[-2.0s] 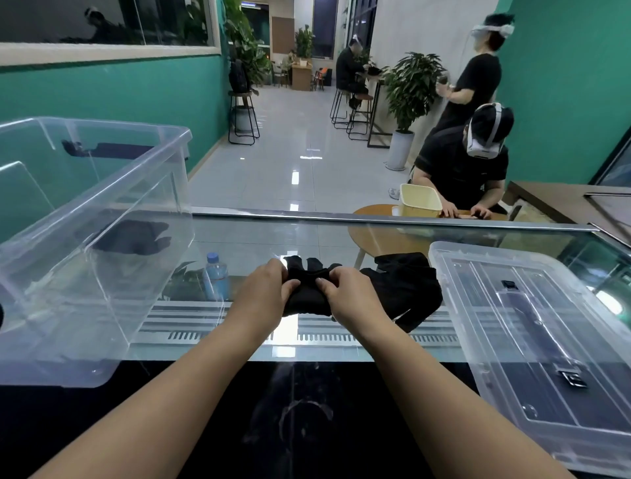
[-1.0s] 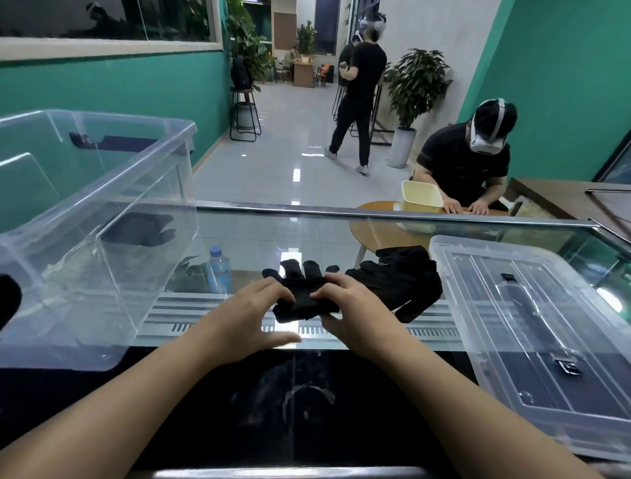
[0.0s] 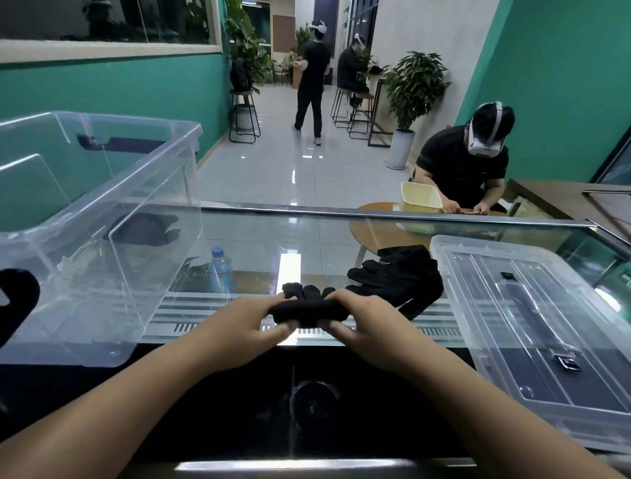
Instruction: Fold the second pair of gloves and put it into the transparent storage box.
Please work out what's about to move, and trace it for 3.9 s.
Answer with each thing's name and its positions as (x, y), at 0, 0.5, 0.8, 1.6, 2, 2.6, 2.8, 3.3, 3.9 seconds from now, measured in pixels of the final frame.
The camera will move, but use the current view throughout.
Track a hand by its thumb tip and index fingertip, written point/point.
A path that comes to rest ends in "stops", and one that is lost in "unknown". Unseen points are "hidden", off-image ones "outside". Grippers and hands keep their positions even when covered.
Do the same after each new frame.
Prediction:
pair of black gloves: (309, 309) (305, 290) (301, 295) (308, 283) (303, 207) (191, 72) (157, 68) (130, 45) (109, 89)
left hand: (299, 321)/(305, 311) (290, 269)/(284, 263) (285, 282)/(271, 297) (296, 289)/(301, 286) (290, 197)/(290, 196) (157, 63)/(156, 52) (119, 65)/(117, 54) (94, 51)/(102, 52) (70, 75)/(66, 66)
right hand: (317, 321)/(321, 309) (309, 280)/(325, 291) (307, 284)/(339, 294) (324, 291)/(323, 284) (319, 208)/(319, 219) (208, 72)/(192, 89) (182, 65)/(163, 71) (148, 33)/(148, 36) (123, 92)/(119, 96)

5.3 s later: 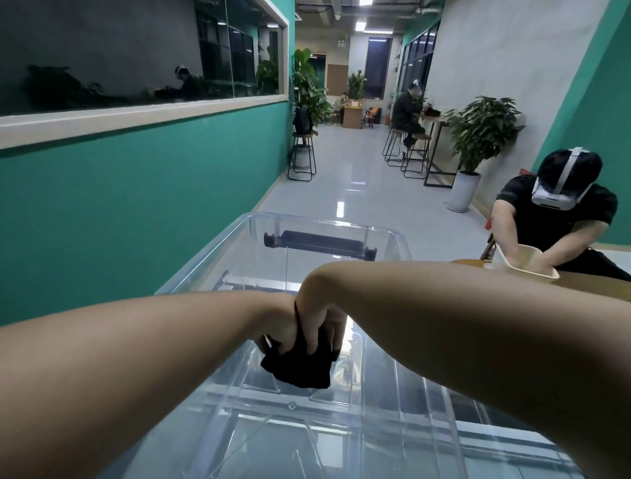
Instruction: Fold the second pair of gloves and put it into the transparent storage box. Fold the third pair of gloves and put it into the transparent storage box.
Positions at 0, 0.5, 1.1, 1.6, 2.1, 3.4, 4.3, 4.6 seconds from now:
pair of black gloves: (594, 458) (594, 458) (594, 458) (594, 458) (591, 436) (567, 413) (610, 418) outside

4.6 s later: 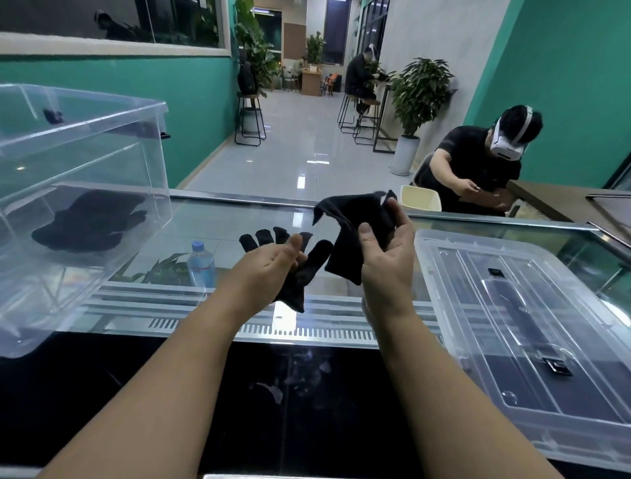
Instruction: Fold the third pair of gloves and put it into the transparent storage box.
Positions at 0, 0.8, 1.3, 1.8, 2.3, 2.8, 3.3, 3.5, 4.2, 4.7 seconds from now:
pair of black gloves: (340, 242) (285, 263) (288, 273) (290, 268) (293, 269) (293, 271) (298, 269) (300, 270) (315, 273) (319, 286)
left hand: (303, 230)/(314, 262) (266, 254)/(267, 213) (277, 267)/(268, 221) (293, 310)/(299, 298) (292, 309)/(291, 312) (301, 320)/(314, 277) (313, 303)/(332, 294) (314, 307)/(332, 284) (332, 293)/(327, 261) (317, 283)/(306, 237)
right hand: (360, 225)/(380, 200) (287, 264)/(302, 229) (296, 286)/(294, 273) (333, 286)/(309, 271) (326, 283)/(309, 271) (329, 267)/(324, 270) (324, 244)/(329, 243) (326, 240)/(341, 242) (333, 287)/(339, 296) (331, 276)/(330, 266)

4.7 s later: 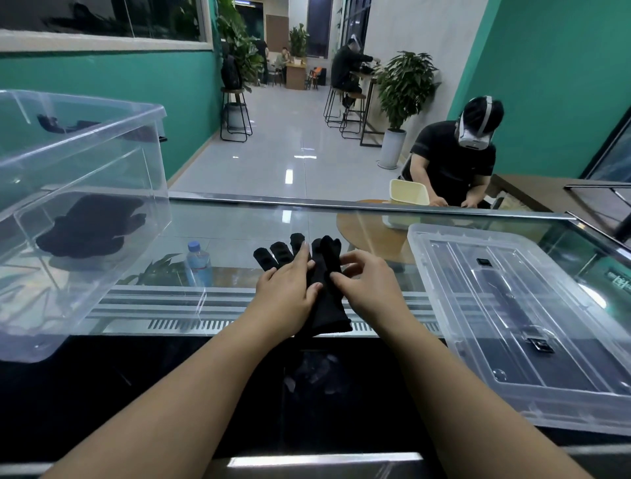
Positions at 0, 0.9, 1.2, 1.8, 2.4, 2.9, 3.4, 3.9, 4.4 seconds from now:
pair of black gloves: (320, 282) (316, 288) (313, 286) (309, 286) (306, 285) (300, 284) (299, 276) (305, 277) (305, 299)
left hand: (319, 279)/(307, 236) (311, 274)/(326, 266) (291, 290)/(317, 274) (314, 316)/(310, 273) (298, 284)/(285, 313) (288, 277)/(281, 267) (296, 289)/(303, 270) (289, 297)/(298, 275) (296, 307)/(301, 297)
right hand: (332, 273)/(331, 263) (335, 289)/(342, 273) (337, 291)/(321, 280) (318, 339)/(312, 291) (322, 282)/(326, 287) (315, 279)/(316, 272) (308, 289)/(298, 275) (312, 302)/(310, 279) (314, 316)/(314, 304)

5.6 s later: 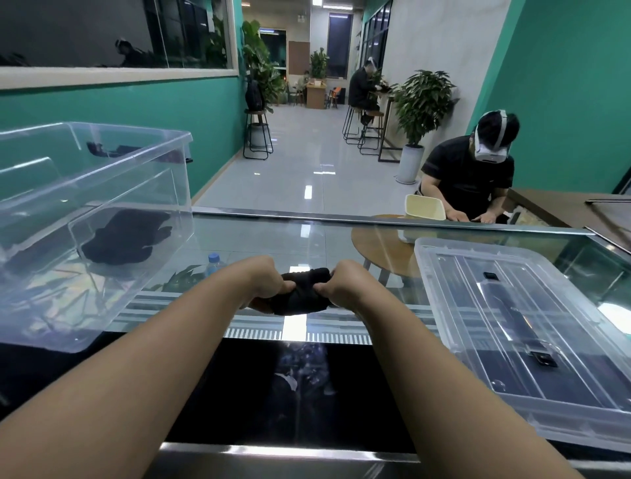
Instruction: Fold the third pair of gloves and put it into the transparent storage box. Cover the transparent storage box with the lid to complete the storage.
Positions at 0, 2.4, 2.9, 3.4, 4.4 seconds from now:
pair of black gloves: (301, 292) hidden hidden (118, 291) (254, 290)

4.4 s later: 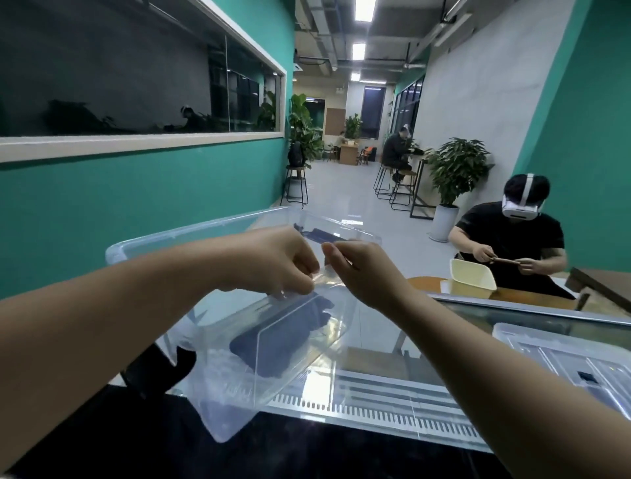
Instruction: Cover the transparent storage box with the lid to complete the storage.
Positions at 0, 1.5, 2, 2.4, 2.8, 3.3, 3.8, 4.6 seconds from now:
transparent storage box: (251, 316) (409, 357) (419, 363) stops
transparent lid with black handle: (577, 370) outside (629, 302) (550, 214) (453, 205) (449, 143) (406, 225) (409, 266)
left hand: (314, 286)/(312, 289) (430, 332)/(413, 322) (430, 296)/(430, 255) unknown
right hand: (323, 243)/(328, 267) (583, 443)/(582, 457) (625, 353)/(628, 335) (615, 297)/(611, 276) unknown

